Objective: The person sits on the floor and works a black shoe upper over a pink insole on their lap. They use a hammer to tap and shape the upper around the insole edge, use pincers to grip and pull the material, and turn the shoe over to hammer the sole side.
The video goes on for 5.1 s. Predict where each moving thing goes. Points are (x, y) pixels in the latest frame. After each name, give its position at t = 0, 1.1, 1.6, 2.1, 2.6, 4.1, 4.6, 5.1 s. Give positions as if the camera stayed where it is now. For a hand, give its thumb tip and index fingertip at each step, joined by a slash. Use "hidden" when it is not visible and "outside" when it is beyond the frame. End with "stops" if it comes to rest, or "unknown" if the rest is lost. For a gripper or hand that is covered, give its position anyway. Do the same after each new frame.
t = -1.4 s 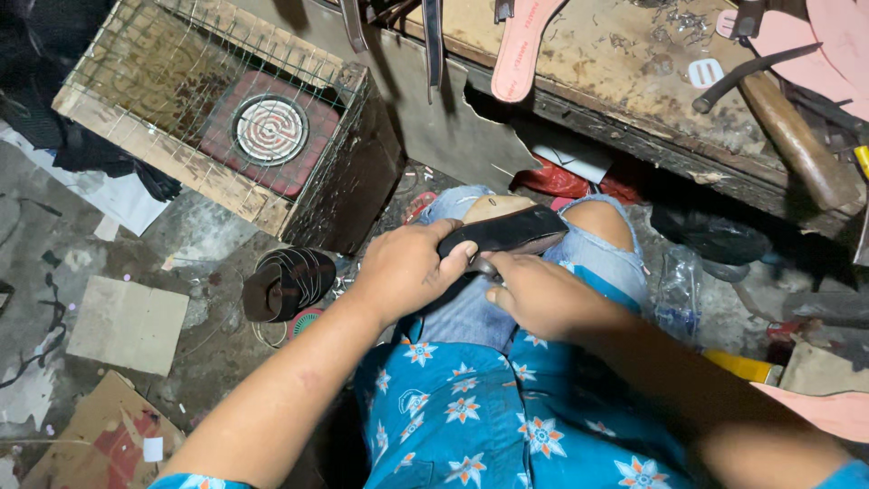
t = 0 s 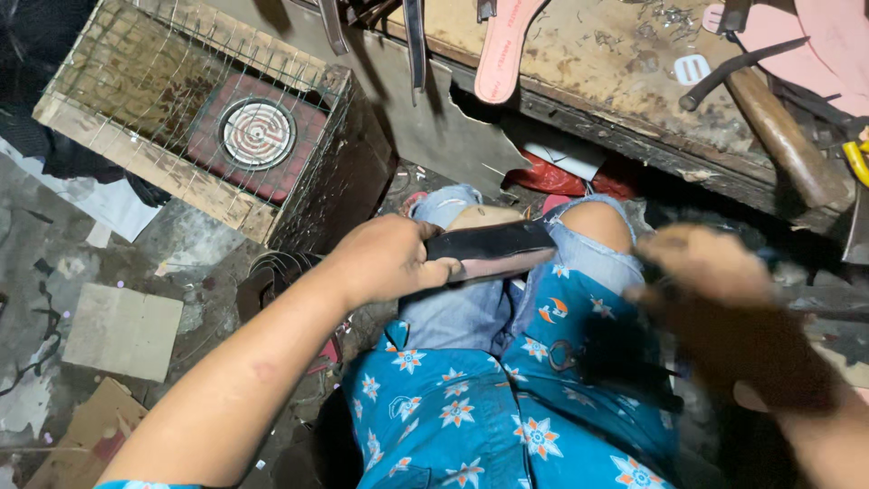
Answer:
black shoe with pink insole on a wooden last: (492, 246) (462, 296) (455, 350) (464, 392) (466, 449) outside outside outside
wooden-handled hammer: (767, 115) (508, 321) (504, 373) (456, 444) (539, 454) outside outside outside
left hand: (450, 275)/(432, 251) (435, 288)/(437, 259) (423, 342)/(428, 310) (444, 368)/(445, 330) (438, 440)/(433, 388) outside/(408, 459) outside outside
right hand: (629, 298)/(640, 246) (521, 344)/(526, 326) (510, 389)/(525, 367) (483, 439)/(506, 416) (559, 486)/(573, 445) outside outside outside

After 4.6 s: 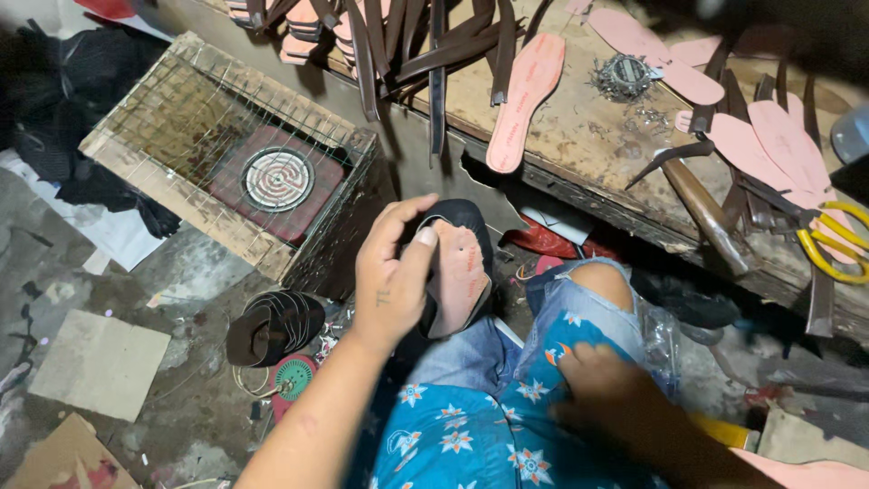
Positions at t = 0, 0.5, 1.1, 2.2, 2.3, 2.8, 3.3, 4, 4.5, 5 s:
black shoe with pink insole on a wooden last: (456, 269) (532, 244) (535, 271) (559, 243) (564, 241) (535, 251) (550, 238) (554, 237) (540, 243) (534, 249)
metal pincers with grey handles: hidden (624, 341) (632, 317) (614, 267) (614, 265) (616, 271) (612, 263) (605, 266) (594, 280) (614, 270)
left hand: (427, 236)/(430, 204) (540, 234)/(531, 196) (595, 313)/(608, 247) (579, 246)/(600, 206) (583, 247)/(605, 205) (596, 263)/(626, 219) (594, 247)/(601, 219) (589, 253)/(599, 217) (586, 246)/(598, 216) (590, 265)/(598, 217)
right hand: (554, 412)/(571, 377) (609, 355)/(616, 339) (619, 344)/(616, 327) (614, 278)/(616, 259) (618, 284)/(626, 256) (611, 289)/(628, 283) (604, 276)/(612, 272) (597, 279)/(613, 272) (592, 304)/(590, 284) (619, 295)/(634, 290)

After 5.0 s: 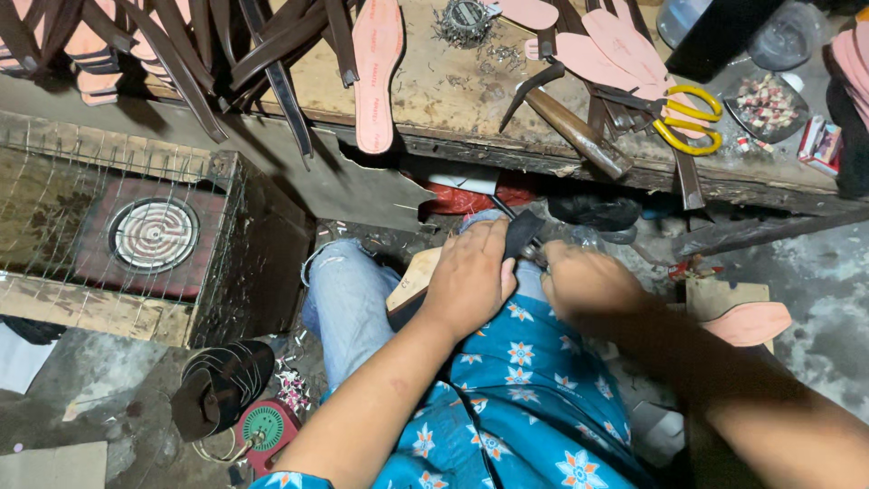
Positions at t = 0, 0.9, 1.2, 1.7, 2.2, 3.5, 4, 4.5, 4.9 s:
left hand: (511, 266)/(503, 218) (499, 254)/(496, 213) (502, 262)/(494, 216) (503, 242)/(497, 214) (510, 257)/(498, 224) (512, 257)/(503, 232) (513, 244)/(502, 235) (508, 237)/(497, 227) (519, 257)/(513, 223)
right hand: (549, 279)/(561, 267) (535, 264)/(532, 238) (551, 275)/(553, 265) (540, 267)/(541, 251) (554, 271)/(562, 248) (542, 284)/(550, 263) (531, 271)/(538, 253) (523, 267)/(531, 251) (534, 279)/(547, 269)

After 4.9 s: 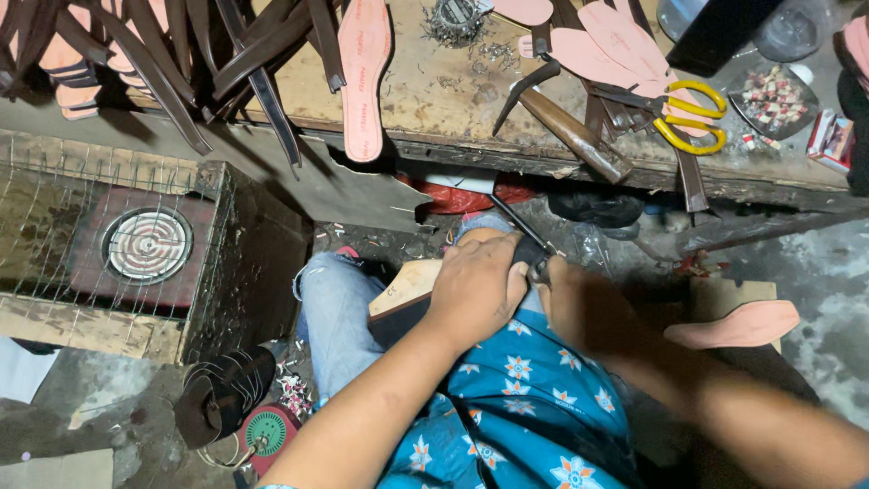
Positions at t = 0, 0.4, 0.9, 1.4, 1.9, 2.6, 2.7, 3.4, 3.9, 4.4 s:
left hand: (522, 272)/(516, 236) (520, 272)/(510, 245) (515, 264)/(508, 243) (518, 266)/(513, 244) (510, 258)/(497, 247) (511, 257)/(505, 246) (509, 252)/(499, 244) (514, 256)/(500, 248) (522, 286)/(511, 262) (511, 270)/(503, 255)
right hand: (538, 290)/(552, 278) (544, 295)/(552, 273) (538, 286)/(539, 267) (533, 285)/(543, 280) (542, 269)/(544, 264) (533, 273)/(541, 271) (537, 266)/(543, 263) (531, 280)/(541, 273) (544, 302)/(555, 287) (540, 279)/(544, 264)

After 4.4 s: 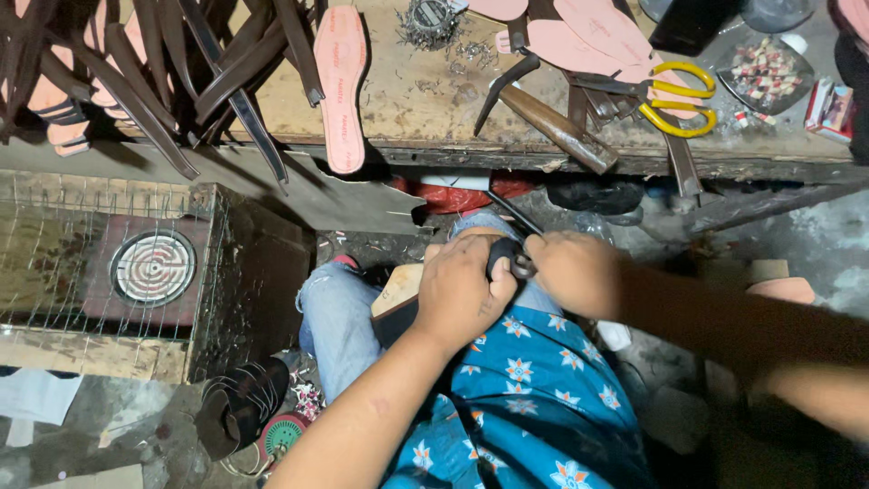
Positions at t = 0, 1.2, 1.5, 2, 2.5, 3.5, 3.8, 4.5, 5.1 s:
black shoe with pink insole on a wooden last: (437, 292) (442, 290) (440, 282) (446, 289) (450, 275) (469, 258) (471, 255) (476, 262) (476, 268)
wooden-handled hammer: (542, 115) (542, 115) (542, 115) (542, 115) (542, 115) (526, 109) (561, 181) (582, 256) (566, 268)
metal pincers with grey handles: (524, 265) (522, 276) (523, 276) (524, 274) (510, 270) (614, 88) stops
left hand: (505, 268)/(497, 253) (506, 277)/(505, 250) (493, 254)/(494, 240) (502, 279)/(501, 249) (498, 264)/(498, 244) (503, 269)/(510, 245) (494, 265)/(495, 257) (499, 272)/(504, 255) (505, 281)/(509, 248)
right hand: (539, 274)/(543, 258) (532, 289)/(543, 273) (510, 273)/(522, 266) (527, 296)/(536, 276) (488, 304)/(499, 310) (529, 149)/(534, 98) (557, 211)/(545, 188) (569, 266)/(560, 268) (545, 246)/(552, 264)

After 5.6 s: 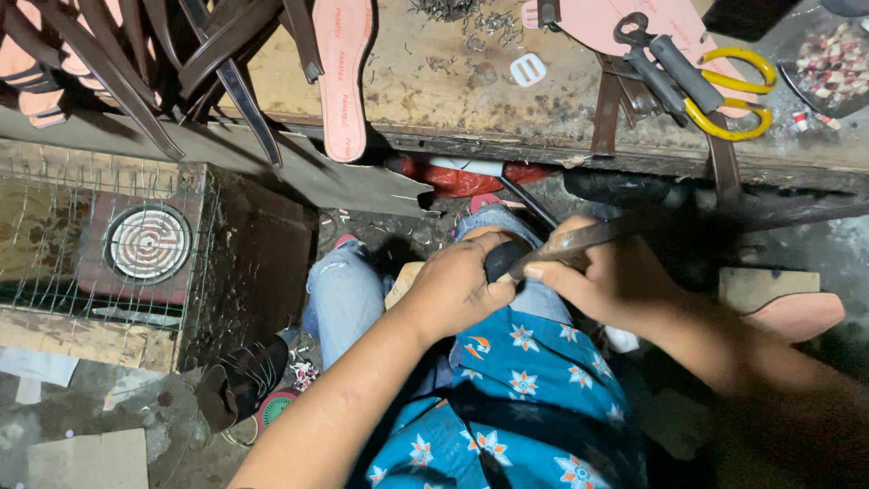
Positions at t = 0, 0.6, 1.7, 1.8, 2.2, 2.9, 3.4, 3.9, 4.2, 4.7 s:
black shoe with pink insole on a wooden last: (478, 270) (438, 290) (428, 310) (425, 315) (422, 317) (421, 325) (403, 338) (269, 371) (302, 351) (434, 294)
wooden-handled hammer: (597, 249) (584, 312) (427, 284) (464, 288) (530, 330) (414, 290) (491, 272) (471, 318) (393, 426) (581, 271)
left hand: (512, 286)/(512, 246) (442, 252)/(444, 202) (385, 206)/(426, 216) (378, 208)/(420, 220) (375, 210)/(415, 228) (372, 213)/(415, 226) (367, 251)/(395, 244) (304, 384)/(293, 315) (333, 363)/(319, 293) (435, 319)/(435, 260)
right hand: (537, 274)/(554, 260) (539, 319)/(544, 307) (485, 314)/(485, 276) (483, 327)/(499, 310) (483, 332)/(506, 315) (470, 329)/(493, 304) (516, 321)/(531, 303) (522, 325)/(514, 275) (462, 385)/(454, 313) (589, 304)/(603, 273)

